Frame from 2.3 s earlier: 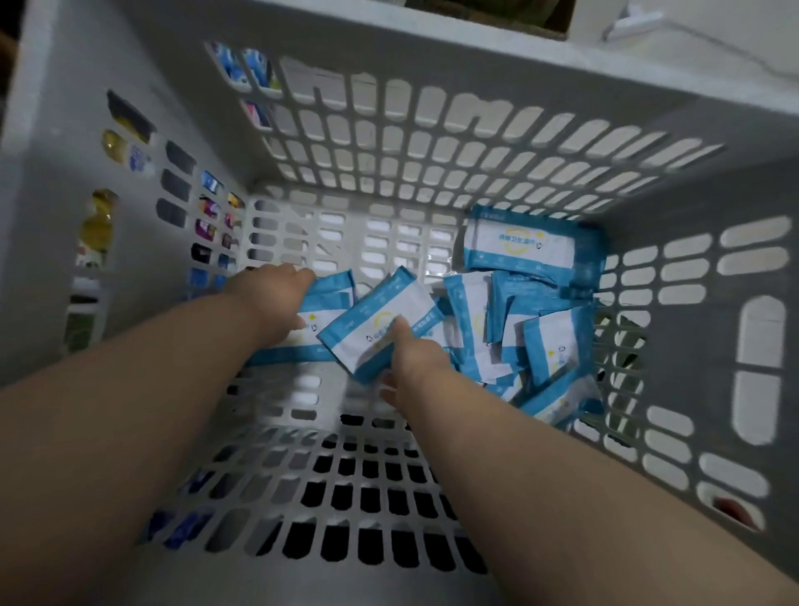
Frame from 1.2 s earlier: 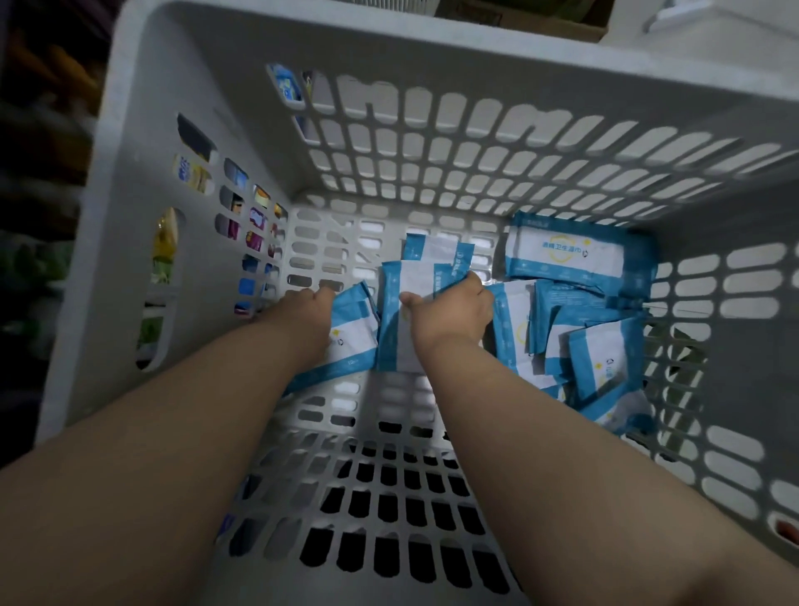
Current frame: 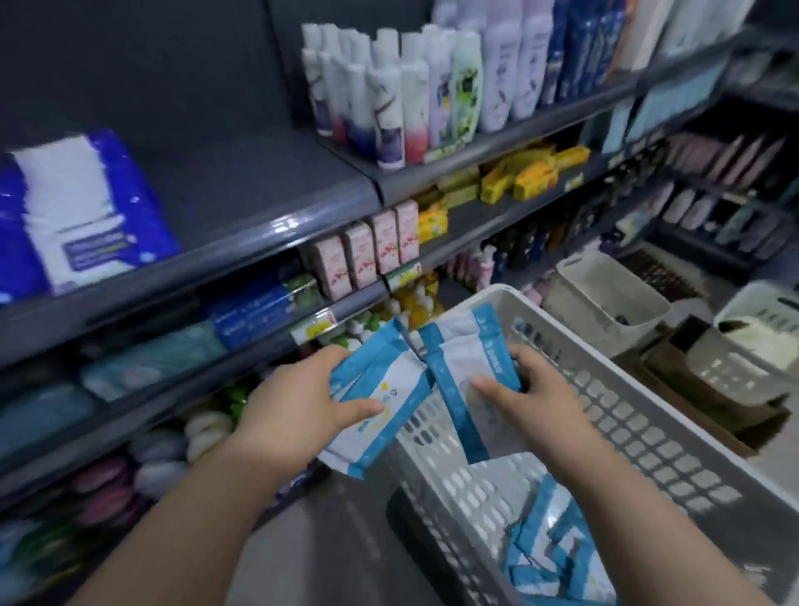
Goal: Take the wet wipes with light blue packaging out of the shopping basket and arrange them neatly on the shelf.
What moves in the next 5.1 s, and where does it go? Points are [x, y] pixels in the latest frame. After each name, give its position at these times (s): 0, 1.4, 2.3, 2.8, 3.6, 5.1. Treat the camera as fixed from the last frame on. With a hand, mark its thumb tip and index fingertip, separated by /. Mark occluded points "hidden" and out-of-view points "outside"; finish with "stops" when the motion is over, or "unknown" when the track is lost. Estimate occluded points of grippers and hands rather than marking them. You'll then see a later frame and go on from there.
bunch of light blue wet wipe packs: [378, 397] outside outside outside outside outside
bunch of light blue wet wipe packs: [473, 380] outside outside outside outside outside
left hand: [388, 400]/[362, 363] outside outside outside outside outside
right hand: [471, 372]/[479, 354] outside outside outside outside outside

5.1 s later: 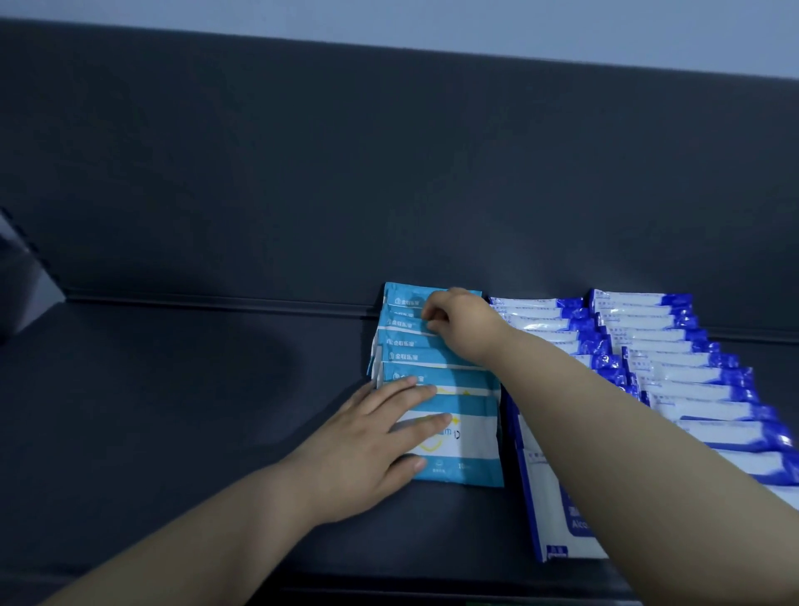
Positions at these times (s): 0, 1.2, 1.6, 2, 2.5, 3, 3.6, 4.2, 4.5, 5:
left hand: [420, 455]/[440, 414] [386, 360]/[390, 369] [377, 333]/[370, 339] [385, 313]/[389, 321] [382, 312]/[380, 326] [380, 295]/[374, 312] [393, 288]/[388, 297] [405, 347]/[394, 349] [399, 352]/[377, 353] [394, 363]/[380, 365]
right hand: [433, 320]/[424, 316] [427, 411]/[423, 357] [428, 421]/[419, 355] [426, 426]/[424, 345] [427, 428]/[429, 336] [427, 427]/[427, 334] [425, 424]/[428, 331] [427, 431]/[440, 399] [421, 451]/[431, 363] [431, 442]/[447, 405]

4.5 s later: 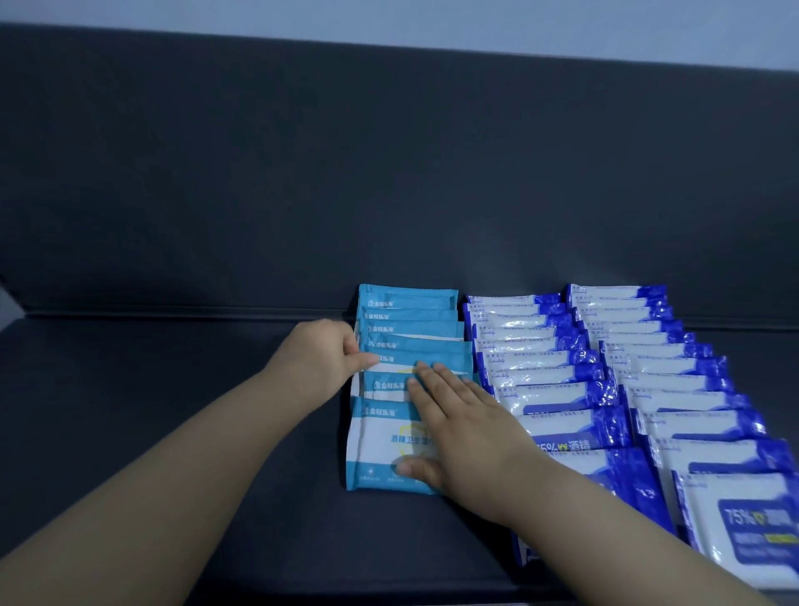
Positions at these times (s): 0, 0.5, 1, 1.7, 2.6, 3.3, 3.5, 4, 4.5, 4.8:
left hand: [375, 356]/[353, 358] [370, 368]/[356, 371] [361, 326]/[363, 337] [365, 340]/[353, 358] [368, 394]/[362, 398] outside outside unknown
right hand: [395, 459]/[407, 366] [408, 448]/[426, 408] [402, 447]/[426, 403] [407, 441]/[428, 393] [414, 476]/[425, 418] outside outside unknown

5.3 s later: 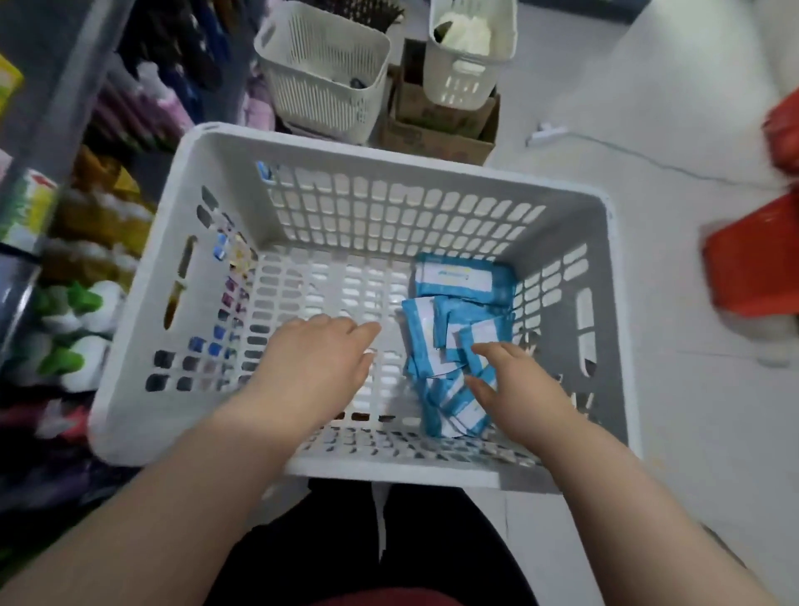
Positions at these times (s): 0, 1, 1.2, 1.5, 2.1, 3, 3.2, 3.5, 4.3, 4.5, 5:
light blue wet wipe pack: hidden [379, 332] [379, 332] [364, 341] [359, 338] [334, 313] [336, 317] [338, 311] [338, 311] [338, 311] [301, 326]
light blue wet wipe pack: [424, 335] [404, 304] [412, 342] [420, 334] [444, 286] [371, 299] [371, 299] [371, 299] [371, 299] [371, 299] [362, 297]
light blue wet wipe pack: hidden hidden hidden hidden [441, 343] [441, 343] [449, 336] [447, 340] [362, 353] [363, 356] [338, 370]
left hand: [378, 343]/[386, 309] [335, 316]/[336, 304] [326, 324]/[327, 313] [341, 359]/[338, 338] [343, 374]/[335, 351] [312, 334]/[324, 316] [320, 338]/[326, 317] [321, 342]/[325, 321] [316, 325]/[320, 324] [313, 328]/[318, 326] [331, 369]/[322, 339]
right hand: [466, 371]/[470, 337] [406, 313]/[422, 318] [423, 320]/[426, 326] [437, 312]/[432, 312] [476, 292]/[466, 284] [451, 312]/[446, 312] [463, 323]/[459, 322] [464, 342]/[468, 301] [404, 364]/[386, 344] [405, 354]/[381, 330] [374, 319]/[351, 288]

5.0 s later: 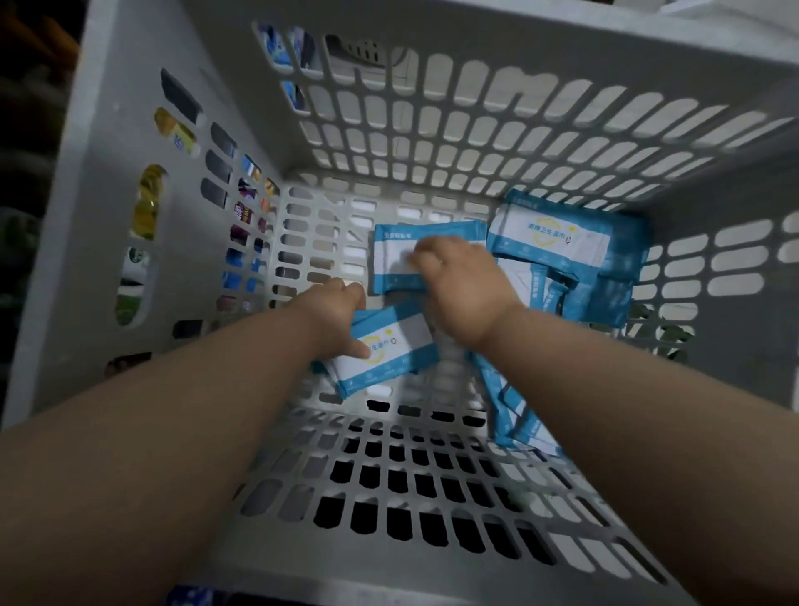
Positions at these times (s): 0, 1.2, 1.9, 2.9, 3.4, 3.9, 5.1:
light blue wet wipe pack: [418, 255] [470, 266] hidden hidden hidden hidden hidden
light blue wet wipe pack: [381, 347] [250, 365] hidden hidden hidden hidden hidden
left hand: [372, 350]/[362, 307] [183, 409]/[90, 319] unknown
right hand: [435, 290]/[405, 243] [474, 261]/[490, 212] unknown

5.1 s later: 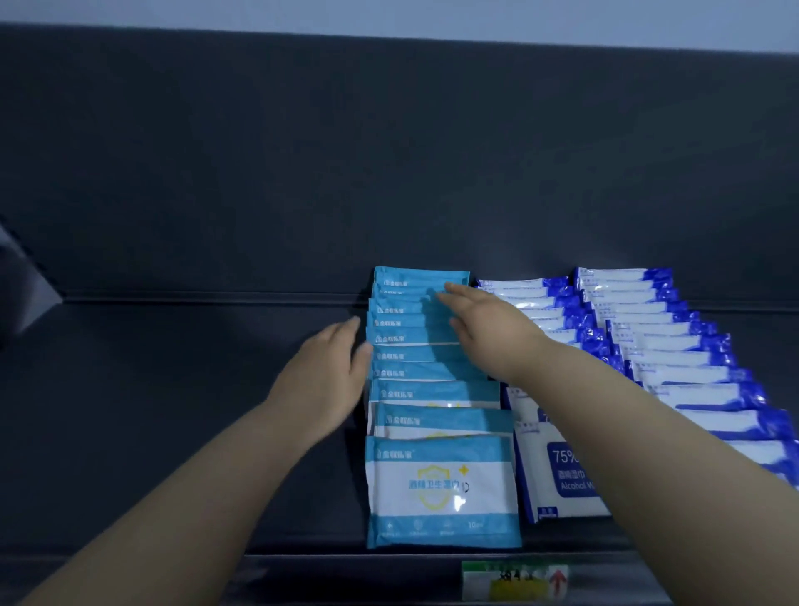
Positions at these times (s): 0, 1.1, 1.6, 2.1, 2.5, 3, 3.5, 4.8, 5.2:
left hand: [372, 338]/[361, 314] [375, 278]/[385, 292] [363, 287]/[367, 305] [372, 399]/[360, 400] [389, 444]/[381, 406] [388, 544]/[378, 503] outside unknown
right hand: [454, 315]/[437, 286] [475, 280]/[463, 273] [469, 287]/[458, 270] [454, 425]/[443, 392] [439, 470]/[447, 436] [432, 560]/[437, 491] outside unknown

